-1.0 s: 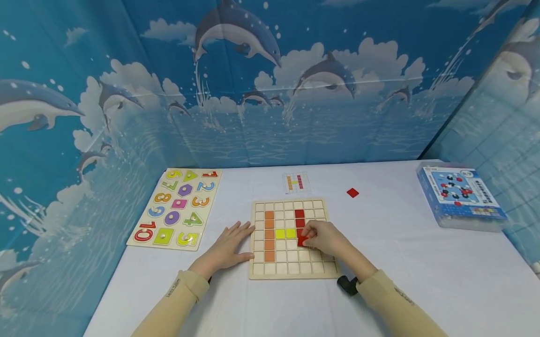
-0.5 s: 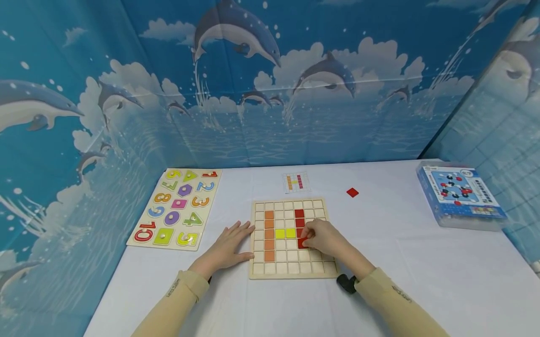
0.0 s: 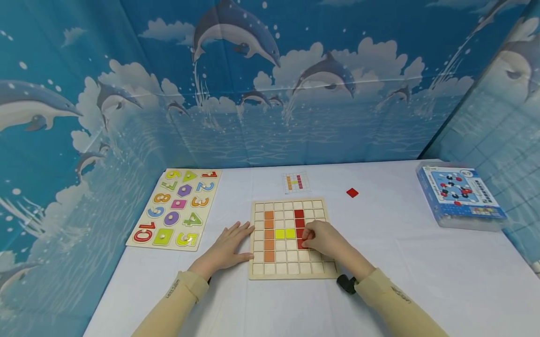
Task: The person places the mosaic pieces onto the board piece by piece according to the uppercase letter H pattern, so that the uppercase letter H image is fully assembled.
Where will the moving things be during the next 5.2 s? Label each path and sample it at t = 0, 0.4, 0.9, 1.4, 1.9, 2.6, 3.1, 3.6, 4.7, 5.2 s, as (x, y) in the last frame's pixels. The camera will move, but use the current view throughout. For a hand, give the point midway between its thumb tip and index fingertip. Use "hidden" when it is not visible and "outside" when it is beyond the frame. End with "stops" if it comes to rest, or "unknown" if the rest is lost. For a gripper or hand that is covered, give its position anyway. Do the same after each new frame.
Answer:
red square mosaic tile: (352, 193) (352, 193) (352, 193) (351, 193) (351, 192) (352, 192) (353, 191) (336, 207) (304, 254) (303, 255)
right hand: (312, 243) (333, 210) (364, 189) (366, 188) (362, 192) (360, 195) (362, 192) (344, 206) (314, 253) (313, 253)

